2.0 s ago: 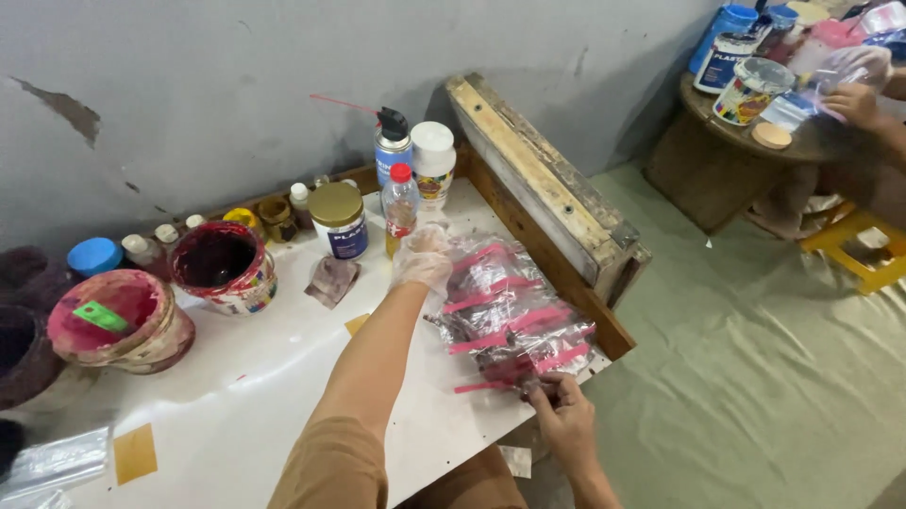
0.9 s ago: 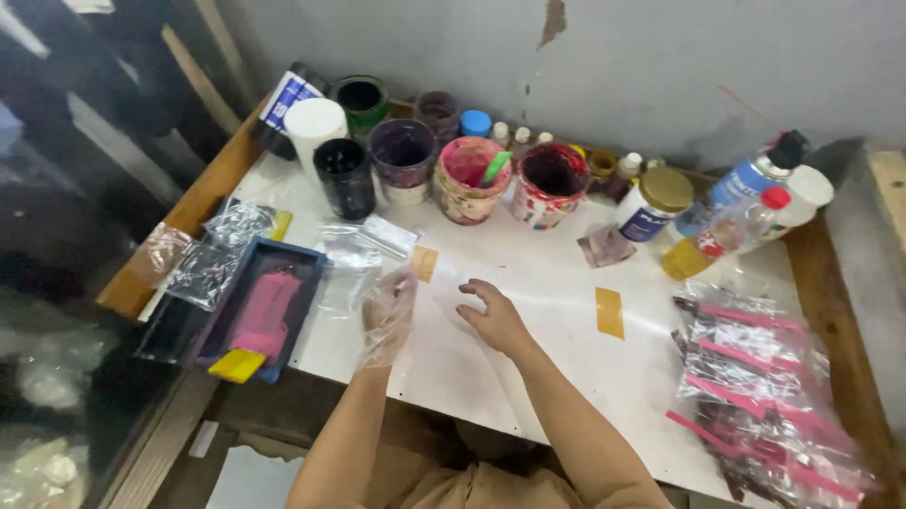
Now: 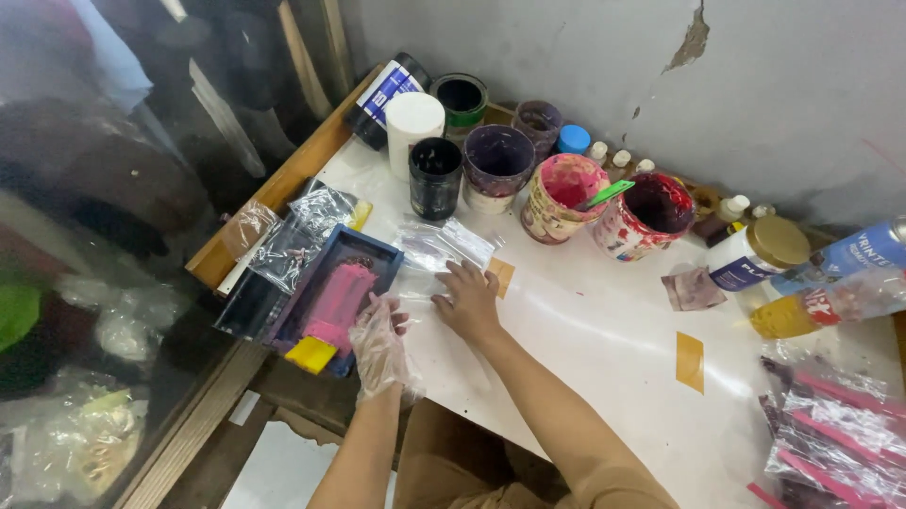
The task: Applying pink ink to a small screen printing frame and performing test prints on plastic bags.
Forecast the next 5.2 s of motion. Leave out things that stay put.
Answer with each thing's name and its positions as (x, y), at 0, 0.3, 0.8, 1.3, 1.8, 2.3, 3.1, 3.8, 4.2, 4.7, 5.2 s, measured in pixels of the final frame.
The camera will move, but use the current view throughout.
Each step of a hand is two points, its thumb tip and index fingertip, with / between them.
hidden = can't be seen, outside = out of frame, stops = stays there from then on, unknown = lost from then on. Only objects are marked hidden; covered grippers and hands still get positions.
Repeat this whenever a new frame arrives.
clear plastic bag strip: (446, 247) (450, 249) (457, 246) (483, 248) (563, 264) (582, 314) (582, 317) (582, 314) (577, 319) stops
left hand: (383, 288)/(398, 294) (388, 294)/(405, 302) (429, 289)/(426, 295) (473, 281)/(505, 296) (492, 252)/(509, 254) (523, 271)/(517, 286) (540, 285)/(520, 287) (518, 274)/(498, 284) (511, 277)/(487, 286) (509, 284)/(481, 282) (501, 282)/(479, 283)
right hand: (435, 297)/(436, 280) (451, 281)/(447, 279) (494, 260)/(487, 252) (522, 251)/(512, 241) (633, 298)/(620, 281) (667, 349)/(670, 344) (678, 358)/(677, 358) (673, 357)/(681, 349) (676, 362)/(682, 359) stops

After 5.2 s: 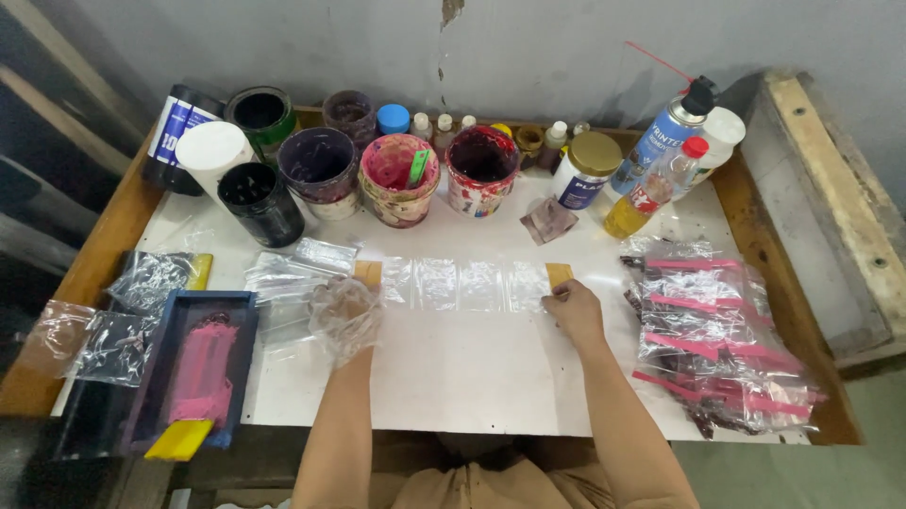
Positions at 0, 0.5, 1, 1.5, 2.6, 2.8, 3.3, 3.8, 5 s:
left hand: (377, 283)/(356, 292) (459, 286)/(447, 272) (512, 297)/(498, 270) (486, 278)/(459, 257) (446, 284)/(411, 250) (441, 288)/(404, 250) (427, 291)/(390, 252) (443, 296)/(406, 262) (522, 317)/(484, 270)
right hand: (548, 300)/(556, 292) (502, 288)/(514, 266) (508, 310)/(515, 269) (489, 295)/(513, 269) (490, 295)/(513, 270) (490, 295)/(514, 270) (493, 296)/(515, 270) (519, 329)/(545, 291) (567, 308)/(580, 292)

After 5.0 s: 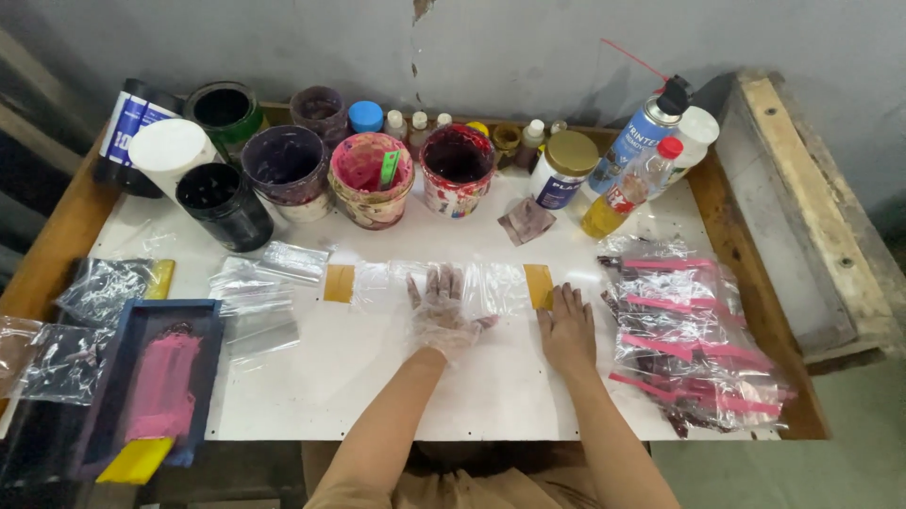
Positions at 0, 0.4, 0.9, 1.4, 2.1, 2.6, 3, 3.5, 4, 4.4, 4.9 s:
left hand: (496, 316)/(458, 269) (497, 310)/(456, 265) (515, 318)/(473, 268) (529, 332)/(498, 274) (539, 332)/(510, 275) (543, 334)/(514, 275) (536, 318)/(502, 259) (553, 319)/(522, 263) (539, 338)/(517, 275) (552, 351)/(538, 293) (542, 313)/(504, 263)
right hand: (542, 306)/(556, 289) (546, 304)/(559, 288) (547, 304)/(557, 288) (549, 305)/(557, 290) (553, 306)/(562, 291) (560, 306)/(566, 291) (563, 308)/(566, 291) (567, 305)/(567, 289) (566, 306)/(567, 290) (574, 306)/(572, 290) (579, 309)/(575, 290)

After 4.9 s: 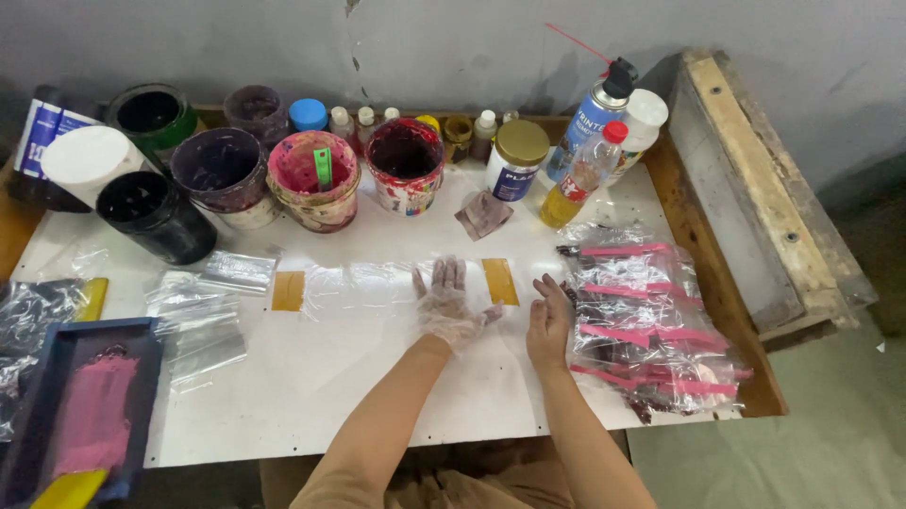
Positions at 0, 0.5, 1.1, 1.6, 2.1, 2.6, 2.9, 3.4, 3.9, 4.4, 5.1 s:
left hand: (502, 309)/(463, 260) (522, 309)/(497, 255) (474, 296)/(429, 252) (526, 318)/(503, 266) (440, 306)/(402, 264) (361, 293)/(319, 256) (364, 324)/(334, 271) (372, 349)/(351, 289) (396, 369)/(384, 302) (424, 342)/(403, 281) (445, 334)/(422, 275)

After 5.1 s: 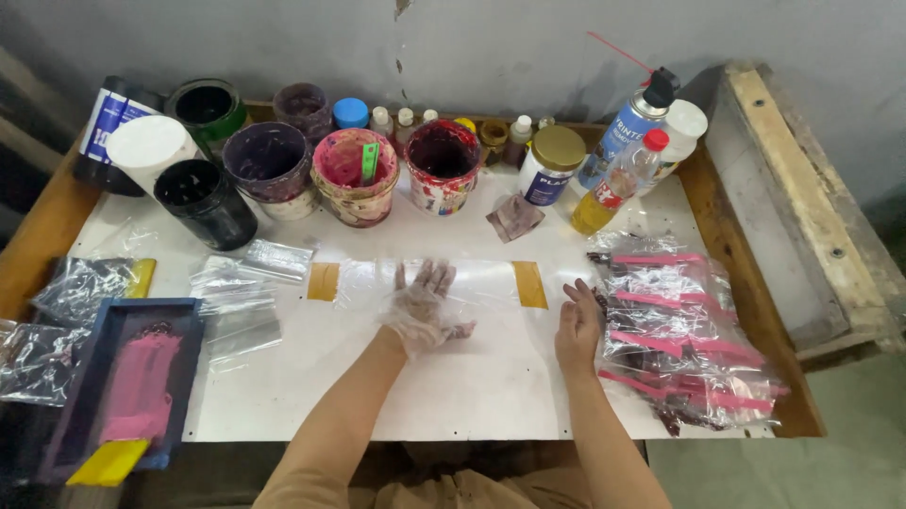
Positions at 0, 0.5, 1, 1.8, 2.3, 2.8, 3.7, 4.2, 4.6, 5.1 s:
left hand: (472, 331)/(452, 271) (483, 332)/(455, 272) (531, 352)/(507, 282) (543, 311)/(500, 255) (517, 322)/(481, 265) (428, 331)/(396, 273) (441, 325)/(407, 275) (387, 282)/(330, 249) (431, 331)/(388, 282) (424, 331)/(385, 280)
right hand: (570, 304)/(565, 289) (569, 304)/(564, 288) (568, 304)/(564, 289) (562, 303)/(558, 288) (566, 302)/(560, 287) (565, 302)/(560, 288) (512, 308)/(527, 286) (511, 308)/(528, 285) (459, 315)/(481, 284) (456, 319)/(482, 281)

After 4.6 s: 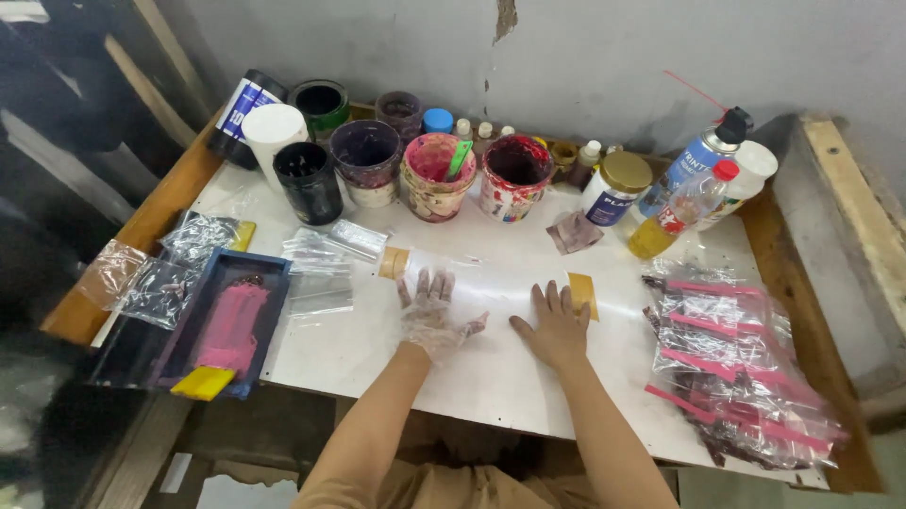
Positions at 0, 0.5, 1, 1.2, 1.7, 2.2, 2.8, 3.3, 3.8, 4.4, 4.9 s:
left hand: (487, 320)/(452, 273) (481, 319)/(450, 269) (491, 326)/(463, 278) (478, 321)/(444, 275) (482, 289)/(453, 249) (466, 280)/(426, 243) (469, 310)/(446, 270) (461, 301)/(440, 265) (461, 299)/(441, 265) (459, 300)/(439, 265) (458, 293)/(432, 261)
right hand: (512, 312)/(535, 290) (510, 315)/(537, 285) (506, 328)/(541, 300) (517, 333)/(559, 308) (503, 315)/(531, 287) (504, 310)/(540, 289) (460, 325)/(488, 295) (527, 323)/(567, 303) (501, 318)/(530, 292) (525, 292)/(558, 270) (507, 316)/(531, 284)

